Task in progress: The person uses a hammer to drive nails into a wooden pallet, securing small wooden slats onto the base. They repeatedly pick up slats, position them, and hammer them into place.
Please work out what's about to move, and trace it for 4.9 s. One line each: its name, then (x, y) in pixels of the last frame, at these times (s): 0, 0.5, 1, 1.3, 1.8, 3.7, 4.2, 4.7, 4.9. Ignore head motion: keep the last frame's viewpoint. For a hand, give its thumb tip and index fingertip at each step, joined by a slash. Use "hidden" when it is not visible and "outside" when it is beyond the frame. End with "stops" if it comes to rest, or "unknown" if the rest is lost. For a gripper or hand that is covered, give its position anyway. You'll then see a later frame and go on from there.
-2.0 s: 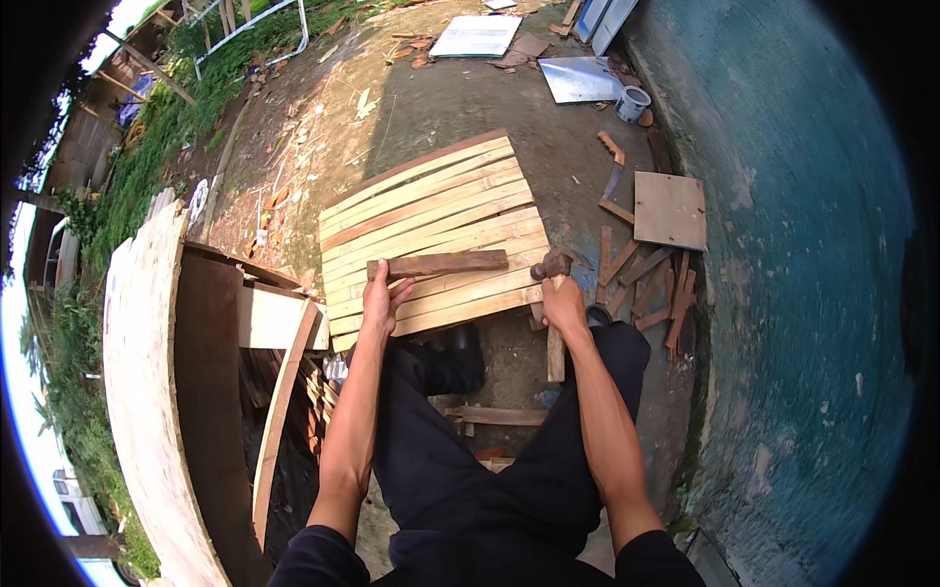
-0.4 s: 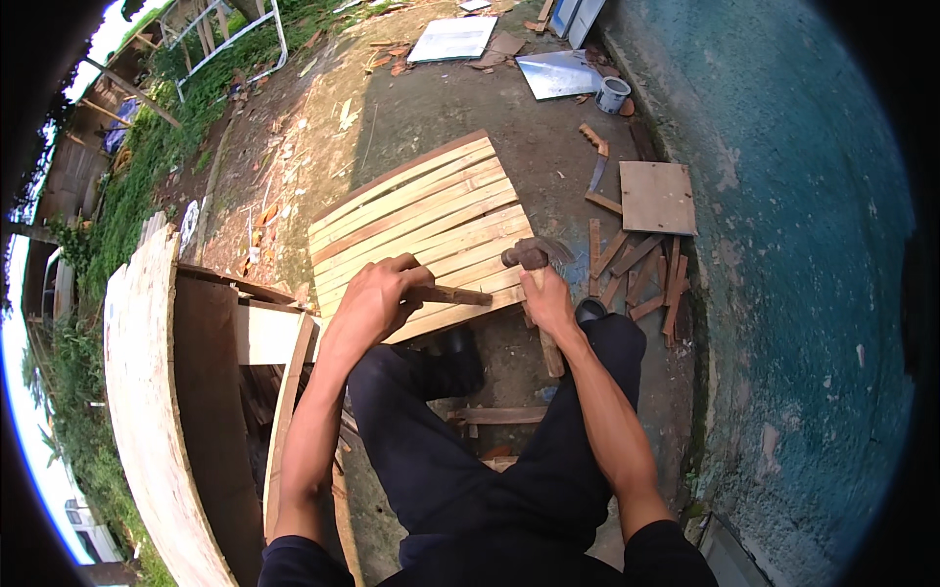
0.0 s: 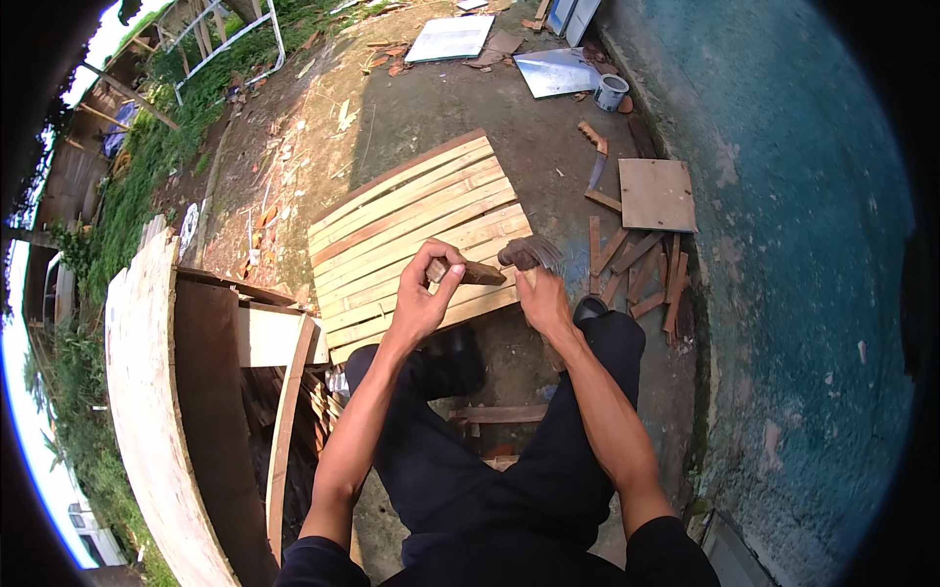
claw hammer with wooden handle: (538, 279) (529, 281) (523, 282) (518, 281) (536, 274) (547, 301) (557, 289) (562, 289) (566, 304)
wide brown wooden slat: (466, 271) (476, 270) (483, 282) (479, 288) (457, 287) (481, 312) (486, 307) (484, 310) (491, 318)
left hand: (463, 267)/(456, 264) (488, 252)/(477, 264) (495, 268)/(489, 276) (486, 277)/(479, 284) (433, 282)/(427, 271) (468, 348)/(449, 346) (473, 343)/(454, 343) (479, 345)/(467, 345) (479, 344)/(483, 360)
right hand: (520, 273)/(527, 258) (517, 286)/(524, 272) (512, 292)/(526, 281) (513, 290)/(522, 279) (523, 278)/(536, 268) (537, 307)/(546, 294) (542, 291)/(551, 278) (544, 289)/(559, 284) (549, 291)/(565, 288)

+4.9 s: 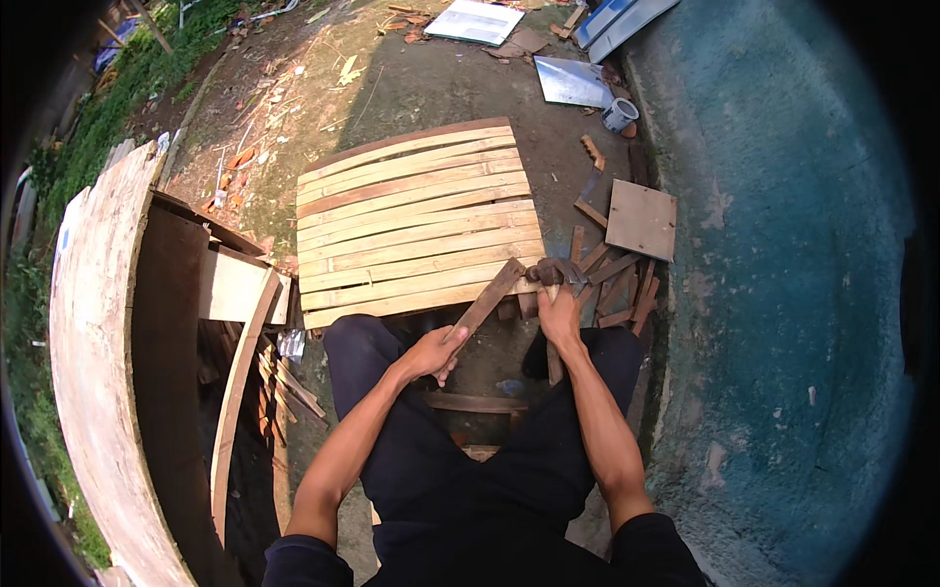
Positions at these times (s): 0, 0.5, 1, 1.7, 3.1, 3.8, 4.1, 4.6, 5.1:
claw hammer with wooden handle: (554, 305) (544, 311) (541, 315) (547, 323) (535, 312) (569, 352) (542, 360) (534, 321) (533, 341)
wide brown wooden slat: (482, 307) (473, 323) (470, 336) (466, 342) (469, 341) (473, 326) (470, 320) (470, 317) (476, 312)
left hand: (468, 330)/(464, 347) (460, 341)/(451, 366) (461, 354)/(455, 377) (460, 354)/(453, 379) (464, 352)/(459, 376) (461, 340)/(463, 357) (448, 332)/(457, 356) (455, 329)/(449, 349) (456, 330)/(445, 345)
right hand: (541, 290)/(554, 290) (527, 293)/(540, 293) (522, 304)/(536, 301) (529, 306)/(540, 310) (517, 302)/(532, 294) (542, 334)/(548, 345) (509, 356)/(521, 365) (505, 321)/(512, 327) (502, 349)/(508, 354)

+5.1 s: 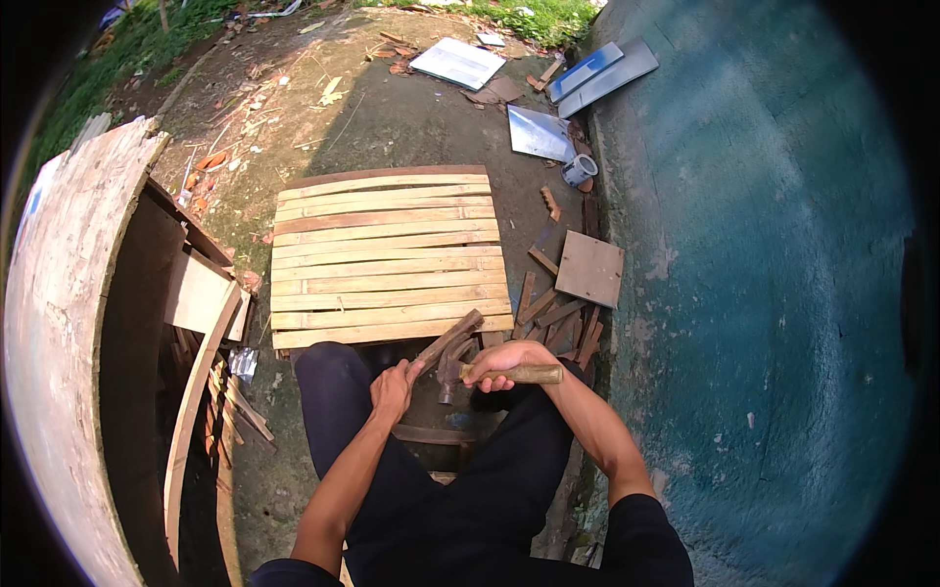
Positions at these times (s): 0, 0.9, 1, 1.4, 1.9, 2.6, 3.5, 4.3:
claw hammer with wooden handle: (496, 374) (514, 328) (519, 307) (518, 282) (520, 292) (473, 314) (475, 319) (513, 318)
wide brown wooden slat: (442, 345) (450, 323) (451, 303) (458, 290) (462, 296) (452, 287) (438, 267) (438, 267)
left hand: (421, 361)/(406, 375) (438, 358)/(420, 348) (437, 343)/(422, 324) (439, 324)/(433, 300) (442, 326)/(439, 300) (439, 322)/(432, 294) (480, 289)/(474, 284) (478, 280)/(477, 274)
right hand: (468, 380)/(472, 385) (492, 324)/(496, 328) (497, 303)/(497, 308) (491, 274)/(495, 280) (498, 284)/(500, 291) (458, 302)/(458, 310) (465, 329)/(478, 313) (506, 310)/(518, 302)

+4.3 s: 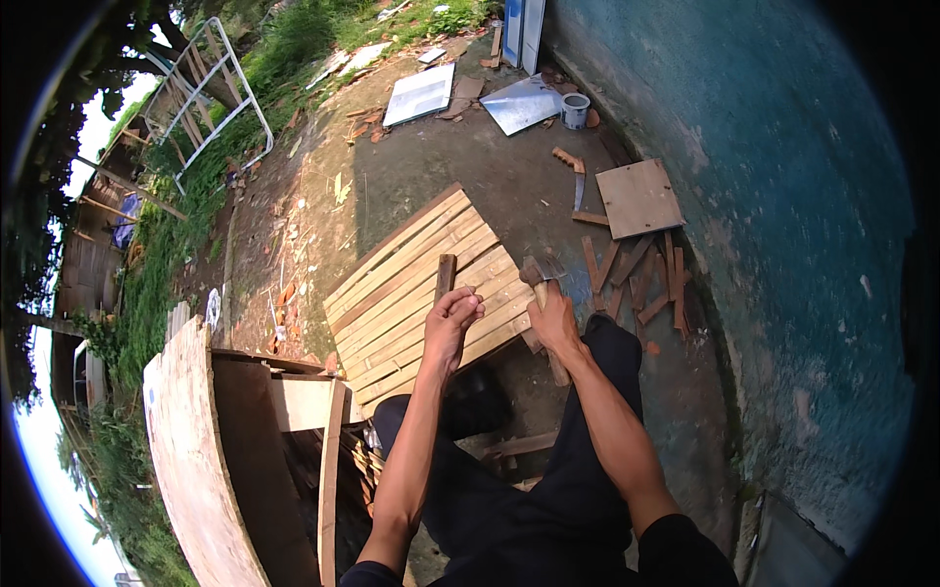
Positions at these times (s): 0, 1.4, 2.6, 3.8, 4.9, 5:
claw hammer with wooden handle: (546, 305) (580, 305) (535, 325) (545, 331) (599, 345) (597, 344)
wide brown wooden slat: (444, 293) (444, 311) (433, 335) (429, 348) (509, 365) (511, 356)
left hand: (472, 297)/(474, 291) (457, 351)/(424, 335) (431, 351)/(407, 328) (368, 354)/(363, 344) (443, 313)/(454, 316) (463, 322)/(477, 307)
right hand: (532, 303)/(546, 287) (567, 285)/(570, 285) (523, 318)/(531, 316) (536, 353)/(538, 349) (583, 401)/(597, 389) (573, 395)/(593, 385)

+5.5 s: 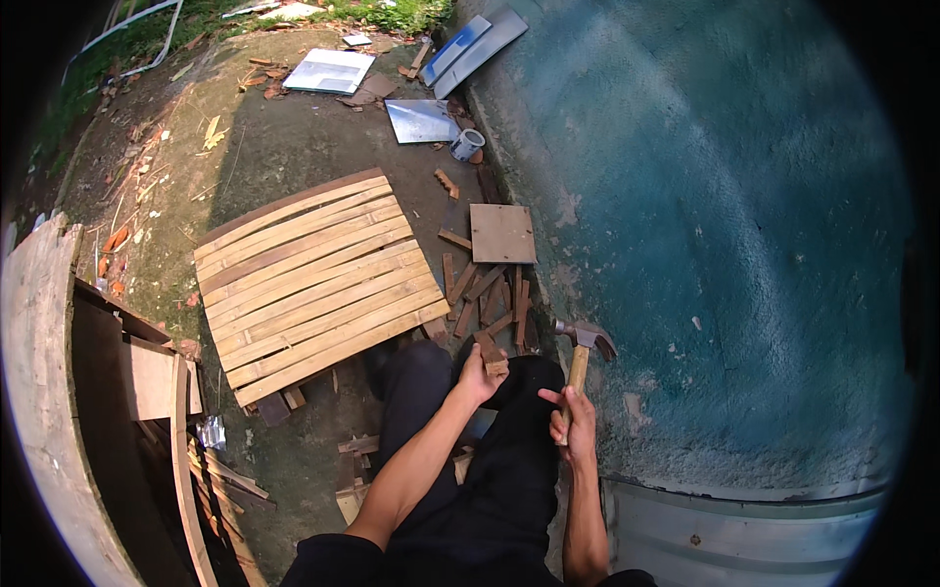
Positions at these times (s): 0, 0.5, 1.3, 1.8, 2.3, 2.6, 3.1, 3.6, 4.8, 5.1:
claw hammer with wooden handle: (577, 368) (564, 360) (495, 370) (507, 350) (468, 354) (456, 341) (430, 344) hidden (453, 363) (452, 364)
wide brown wooden slat: (491, 354) (485, 361) (493, 266) (509, 275) (496, 277) (490, 272) (483, 276) (489, 272) (473, 266) (454, 260)
left hand: (475, 339)/(502, 344) (490, 356)/(492, 365) (494, 284)/(478, 280) (500, 290)/(487, 280) (483, 291)/(471, 280) (478, 288)/(465, 277) (470, 291)/(459, 280) (480, 288)/(463, 281) (469, 275)/(464, 277) (454, 274)/(448, 274)
right hand: (572, 387)/(567, 394) (549, 360)/(553, 362) (490, 368)/(488, 368) (500, 351)/(501, 352) (467, 359)/(471, 366) (449, 348)/(451, 348) (415, 334)/(421, 317) (423, 339)/(433, 317) (477, 356)/(482, 356) (479, 315)/(490, 313)

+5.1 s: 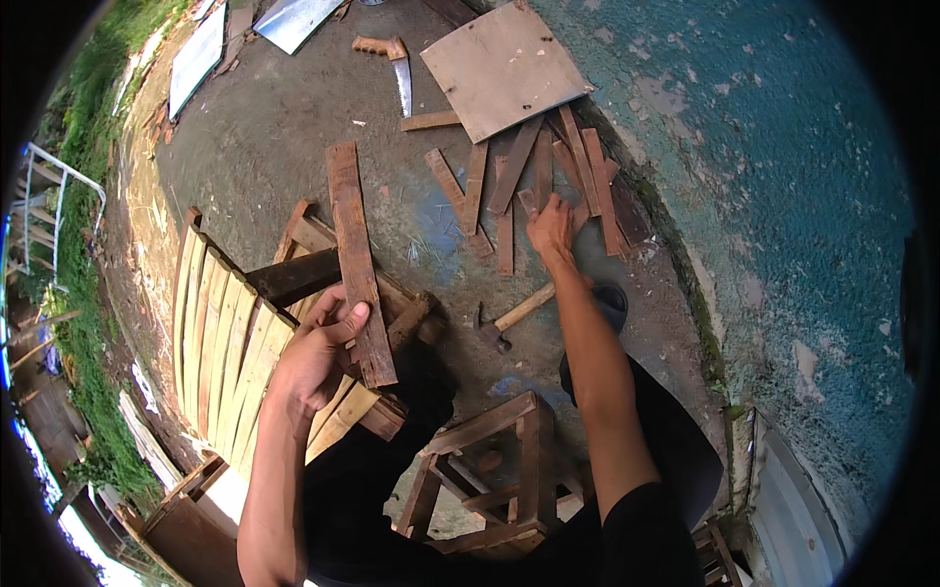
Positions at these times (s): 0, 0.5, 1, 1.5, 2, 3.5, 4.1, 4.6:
wide brown wooden slat: (358, 261) (359, 266) (371, 262) (359, 262) (367, 256) (254, 291) (267, 391) (264, 393)
long reddish-brown wooden slat: (601, 191) (601, 191) (543, 171) (511, 128) (584, 159) (405, 235) (224, 369) (253, 380)
dark brown wooden slat: hidden hidden hidden hidden hidden (403, 223) (294, 365) (307, 331)
narrow brown wooden slat: hidden hidden hidden hidden hidden (477, 276) (277, 356) (281, 356)
square plywood board: (504, 69) (504, 69) (504, 69) (437, 46) (470, 83) stops
left hand: (362, 304)/(365, 291) (362, 314)/(362, 300) (374, 304)/(373, 299) (365, 300)/(363, 293) (371, 295)/(370, 286) (276, 327)/(282, 300) (286, 410)/(280, 396) (298, 420)/(273, 398)
right hand: (535, 215)/(556, 200) (563, 190)/(592, 169) (534, 168)/(568, 161) (496, 138)/(526, 112) (581, 180)/(588, 178) (435, 345)/(435, 267) (249, 382)/(261, 340) (287, 390)/(289, 368)

